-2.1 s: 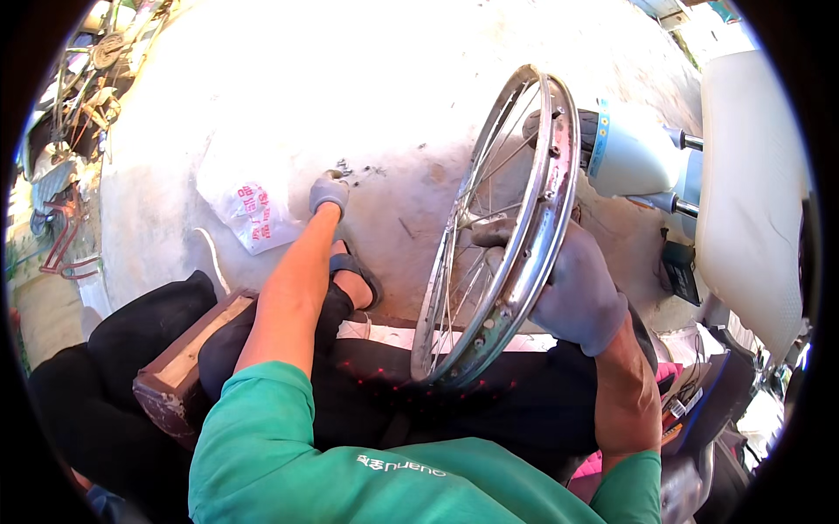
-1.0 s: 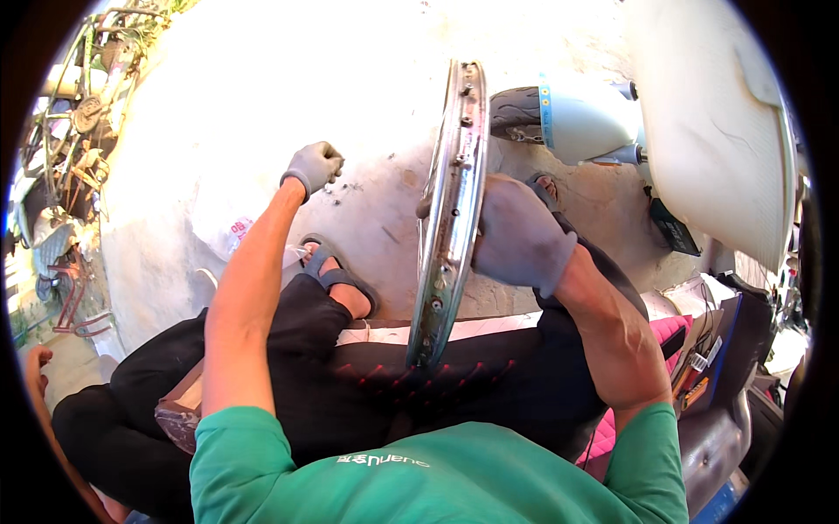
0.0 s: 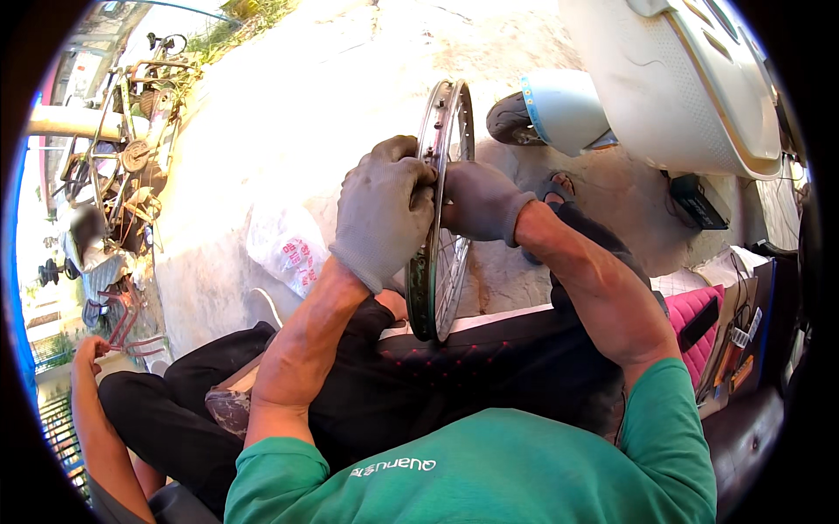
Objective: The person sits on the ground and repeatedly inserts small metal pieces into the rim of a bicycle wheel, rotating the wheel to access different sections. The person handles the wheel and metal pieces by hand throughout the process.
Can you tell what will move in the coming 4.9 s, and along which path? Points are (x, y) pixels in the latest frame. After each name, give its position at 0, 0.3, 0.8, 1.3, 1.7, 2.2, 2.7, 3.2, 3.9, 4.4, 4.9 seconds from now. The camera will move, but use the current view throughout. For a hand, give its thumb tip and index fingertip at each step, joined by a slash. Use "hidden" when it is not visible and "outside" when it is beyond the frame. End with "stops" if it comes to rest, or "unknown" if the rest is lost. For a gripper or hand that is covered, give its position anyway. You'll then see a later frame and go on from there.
small metal spoke nipple: (426, 183) (426, 184) (413, 163) (405, 173) (408, 180) hidden hidden hidden hidden hidden hidden
left hand: (420, 190)/(425, 176) (412, 188)/(417, 173) (395, 172)/(403, 154) (392, 170)/(401, 157) (390, 176)/(401, 161) (406, 189)/(414, 177) (416, 193)/(427, 184) (423, 192)/(433, 170) (415, 191)/(422, 176) (405, 195)/(418, 179) (402, 189)/(411, 174)

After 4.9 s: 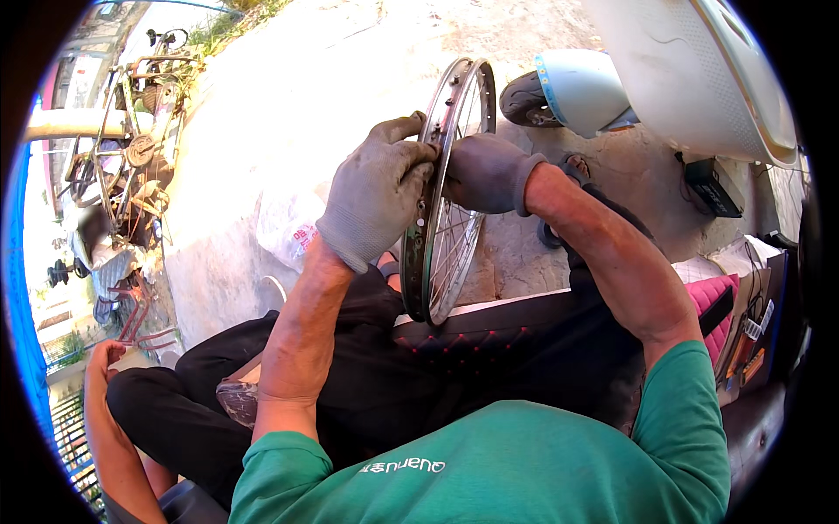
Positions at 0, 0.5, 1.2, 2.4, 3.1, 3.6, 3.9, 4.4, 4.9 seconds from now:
silver spoked bicycle wheel: (447, 194) (447, 192) (449, 192) (448, 190) (447, 190) (442, 189) (447, 192) (450, 209) (428, 191)
left hand: (418, 169)/(427, 154) (418, 163)/(428, 146) (431, 169)/(438, 151) (416, 170)/(429, 151) (417, 168)/(426, 151) (416, 168)/(421, 150) (421, 171)/(425, 160) (422, 189)/(424, 172) (392, 154)/(393, 138)
right hand: (440, 185)/(448, 180) (443, 180)/(454, 179) (448, 179)/(438, 170) (438, 175)/(429, 177) (433, 170)/(425, 174) (437, 168)/(420, 164) (435, 170)/(420, 166) (431, 188)/(419, 179) (403, 158)/(393, 153)

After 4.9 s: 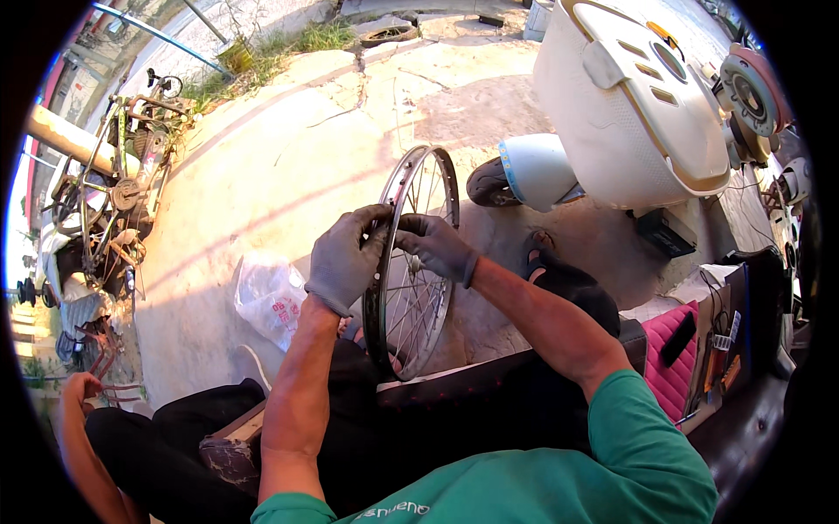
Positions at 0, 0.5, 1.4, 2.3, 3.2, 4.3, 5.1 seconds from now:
left hand: (384, 230)/(385, 217) (380, 237)/(381, 227) (375, 231)/(374, 208) (368, 228)/(373, 207) (360, 221)/(372, 207) stops

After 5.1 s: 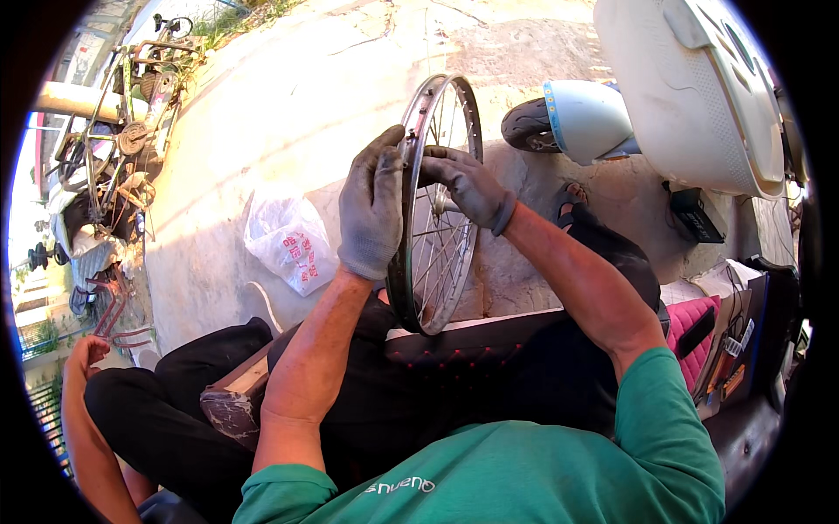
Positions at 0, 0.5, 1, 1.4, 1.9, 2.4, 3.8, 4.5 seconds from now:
left hand: (386, 155)/(395, 138) (392, 155)/(393, 134) (394, 157)/(391, 132) (393, 157)/(394, 132) (392, 157)/(395, 133) (388, 156)/(398, 137) (422, 167)/(400, 135) (431, 172)/(407, 131)
right hand: (418, 162)/(402, 164) (418, 167)/(400, 162) (419, 167)/(402, 167) (417, 165)/(401, 172) (416, 169)/(401, 173) (418, 171)/(402, 174) (413, 160)/(419, 153) (424, 144)/(446, 94)

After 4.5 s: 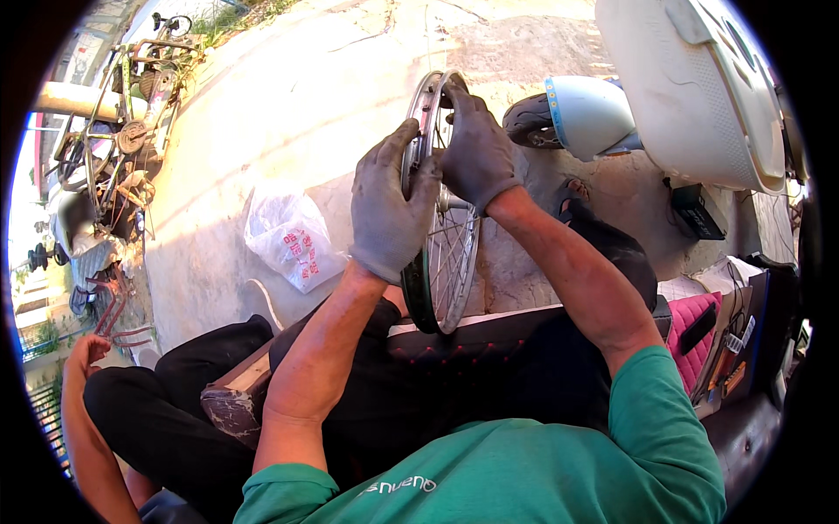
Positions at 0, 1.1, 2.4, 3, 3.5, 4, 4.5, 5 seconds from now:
left hand: (434, 165)/(409, 125) (410, 163)/(409, 151) (416, 162)/(418, 151) (412, 160)/(414, 148) (415, 139)/(408, 120) (433, 149)/(412, 116) stops
right hand: (425, 139)/(448, 89) (414, 159)/(415, 105) (416, 162)/(419, 107) (416, 163)/(416, 106) (418, 172)/(415, 100) (490, 183)/(489, 165) (476, 213)/(481, 211) (478, 215)/(482, 212)

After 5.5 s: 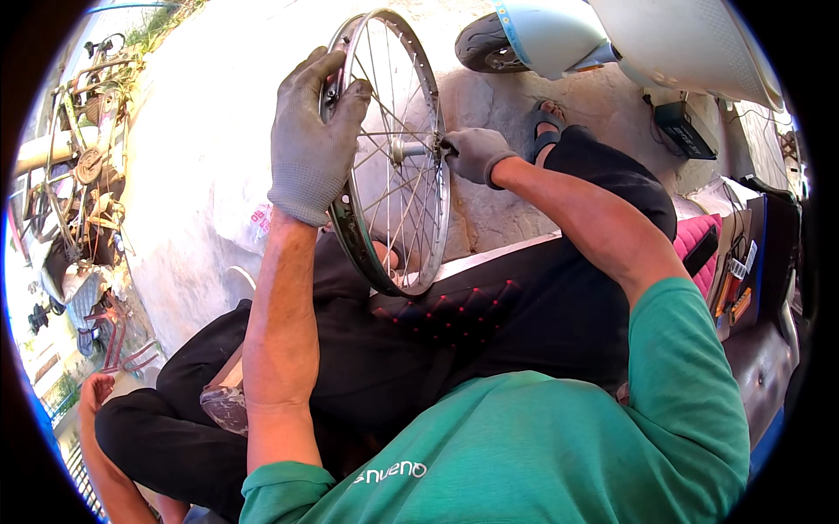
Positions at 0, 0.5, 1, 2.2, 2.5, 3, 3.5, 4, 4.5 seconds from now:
silver spoked bicycle wheel: (387, 152) (392, 149) (384, 153) (440, 117) (464, 122) (466, 118) (462, 114) (453, 121) (444, 123)
left hand: (366, 84)/(338, 57) (360, 86)/(337, 57) (360, 89)/(333, 61) (488, 183)/(477, 180) (523, 209)/(516, 219) (516, 198)/(516, 211) (505, 185)/(503, 197) (501, 200)/(495, 199) (484, 201)/(491, 193)
right hand: (449, 157)/(451, 149) (446, 164)/(443, 155) (464, 181)/(469, 179) (471, 82)/(464, 89) (477, 82)/(472, 91) (462, 109)/(459, 107) (461, 105)/(456, 102) (441, 73)/(427, 86) (407, 51)/(397, 48)

